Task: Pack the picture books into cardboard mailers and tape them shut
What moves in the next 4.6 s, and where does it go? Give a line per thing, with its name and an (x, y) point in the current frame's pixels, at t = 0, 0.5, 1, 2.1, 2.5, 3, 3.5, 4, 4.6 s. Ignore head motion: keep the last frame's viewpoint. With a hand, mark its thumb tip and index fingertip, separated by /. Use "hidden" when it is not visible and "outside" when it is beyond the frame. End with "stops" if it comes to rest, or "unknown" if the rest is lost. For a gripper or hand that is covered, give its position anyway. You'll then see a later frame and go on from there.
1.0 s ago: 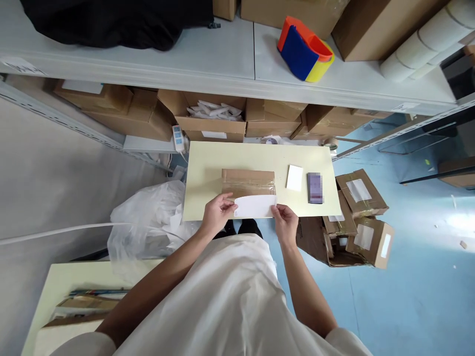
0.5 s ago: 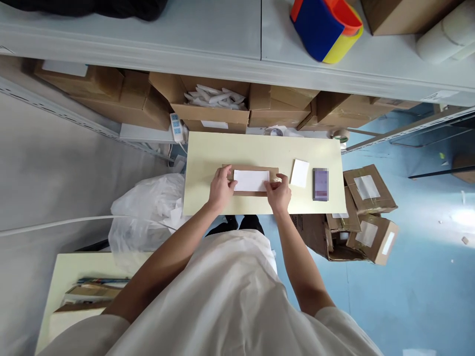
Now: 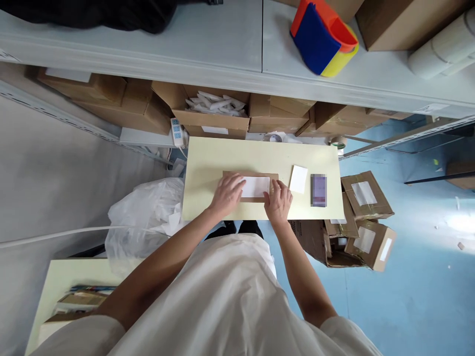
taped brown cardboard parcel: (251, 187) (251, 187) (250, 188) (383, 235) (375, 241) stops
white shipping label: (252, 187) (250, 184) (253, 183) (374, 231) (375, 240) stops
left hand: (242, 191)/(247, 182) (238, 204)/(243, 186) (228, 192)/(219, 180) (399, 228)/(389, 209) (357, 231)/(352, 221) (252, 234)/(247, 224) (149, 326)/(155, 310) outside outside
right hand: (264, 191)/(268, 179) (256, 205)/(262, 185) (273, 196)/(281, 186) (422, 281)/(423, 276) (377, 260)/(379, 254) (311, 218)/(306, 208) (193, 265)/(186, 253) (155, 312)/(144, 316) outside

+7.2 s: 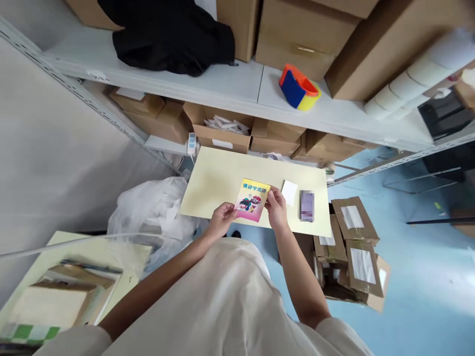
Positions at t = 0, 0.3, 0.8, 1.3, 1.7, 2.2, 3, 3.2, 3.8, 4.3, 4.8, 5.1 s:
yellow and pink picture book: (252, 200) (240, 189) (237, 187) (235, 194) (236, 197) (235, 202) (236, 195) (231, 198) (213, 187) (211, 166) stops
left hand: (240, 214)/(236, 215) (225, 196)/(226, 195) (216, 186)/(228, 193) (218, 196)/(222, 199) (217, 203)/(221, 203) (216, 205)/(220, 205) (216, 204)/(218, 190) (217, 201)/(221, 195) (203, 188)/(206, 186) (204, 173)/(205, 167) (205, 175)/(204, 167) (203, 172)/(202, 166)
right hand: (270, 193)/(266, 193) (259, 179)/(257, 179) (253, 178)/(251, 180) (251, 181)/(252, 179) (253, 185)/(254, 185) (253, 192)/(255, 191) (246, 186)/(245, 186) (236, 186)/(233, 183) (219, 189)/(222, 188) (218, 172)/(218, 169) (217, 173)/(216, 171) (217, 176)/(219, 171)

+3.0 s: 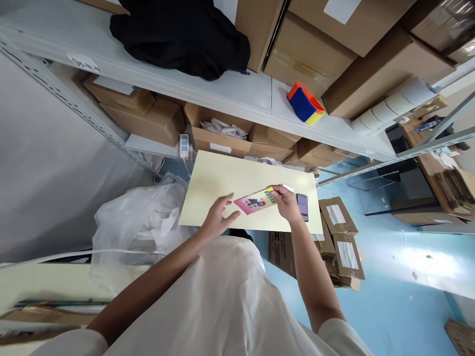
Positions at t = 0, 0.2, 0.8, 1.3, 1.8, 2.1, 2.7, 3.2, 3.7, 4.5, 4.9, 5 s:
yellow and pink picture book: (256, 201) (250, 203) (221, 192) (209, 168) stops
orange and blue tape dispenser: (306, 104) (306, 104) (306, 104) (306, 104) (306, 104) (306, 104) (303, 107) (307, 139) (274, 208) (276, 204) stops
left hand: (237, 210)/(234, 196) (238, 207)/(239, 201) (212, 192)/(212, 190) (203, 176)/(203, 168) (204, 178)/(202, 169) (202, 174)/(200, 168) (301, 116)/(295, 104) (310, 153)/(303, 141) (271, 216)/(268, 208) (259, 233)/(255, 230) (246, 236)/(241, 233) (239, 242)/(235, 239)
right hand: (270, 192)/(265, 192) (260, 192)/(254, 189) (230, 193)/(231, 192) (218, 174)/(217, 171) (217, 175)/(216, 173) (219, 179)/(220, 173) (324, 106)/(323, 110) (318, 155)/(324, 145) (279, 219)/(281, 210) (281, 228)/(276, 219) (260, 235)/(253, 233) (255, 238)/(249, 237)

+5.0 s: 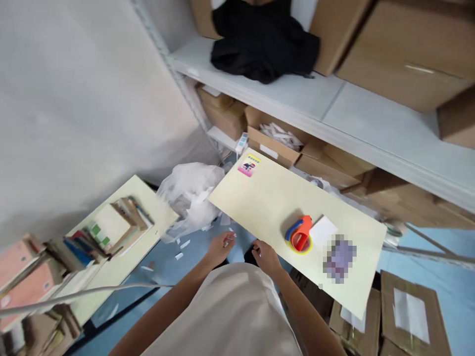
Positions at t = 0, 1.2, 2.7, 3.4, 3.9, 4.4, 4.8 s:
white foam wrapping sheet: hidden hidden (196, 214) (182, 185) (186, 173) (192, 187) (229, 203)
left hand: (234, 241)/(235, 236) (121, 289)/(128, 282) (175, 225)/(180, 213) (161, 179)/(168, 179) (168, 179)/(168, 176) (169, 176)/(172, 179) (205, 185)/(214, 177)
right hand: (255, 250)/(250, 244) (138, 274)/(136, 275) (195, 204)/(196, 194) (174, 180)/(178, 172) (197, 165)/(193, 159) (217, 189)/(219, 189) (240, 207)/(247, 215)

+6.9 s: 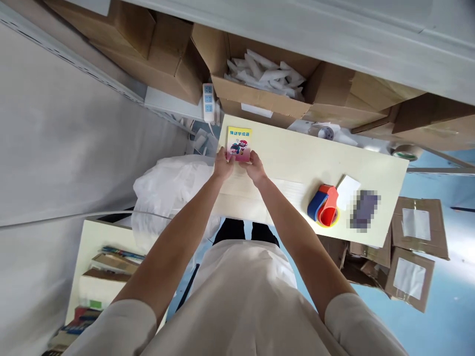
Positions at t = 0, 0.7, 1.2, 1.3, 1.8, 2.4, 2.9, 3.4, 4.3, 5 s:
yellow and pink picture book: (239, 145) (281, 203) (281, 201) (280, 201) (289, 203) (279, 194) (275, 194) (280, 198) (280, 192) (259, 185)
white foam wrapping sheet: (241, 198) (241, 198) (244, 194) (245, 193) (253, 190) (252, 187) (252, 186) (260, 193) (270, 194) (259, 187)
left hand: (234, 154)/(230, 149) (273, 213)/(272, 199) (274, 220)/(276, 202) (274, 220)/(276, 202) (284, 219)/(286, 202) (270, 190)/(273, 197) (272, 199)/(270, 192) unknown
right hand: (239, 160)/(242, 152) (290, 211)/(288, 208) unknown

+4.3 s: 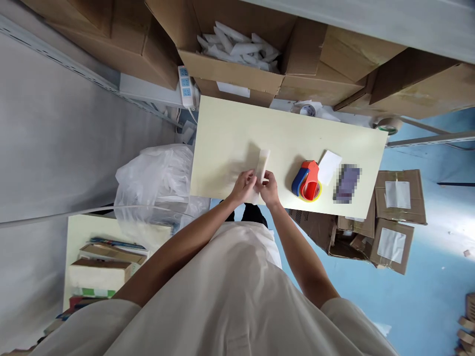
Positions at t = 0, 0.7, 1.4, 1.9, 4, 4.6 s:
yellow and pink picture book: (261, 170) (242, 166) (222, 121) (221, 125) stops
white foam wrapping sheet: (252, 173) (242, 168) (222, 122) stops
left hand: (255, 176)/(256, 173) (240, 182)/(232, 174) (221, 145)/(214, 134) (216, 194)/(213, 186) outside outside
right hand: (255, 180)/(260, 173) (244, 186)/(250, 176) (227, 143)/(232, 134) (241, 203)/(240, 195) unknown

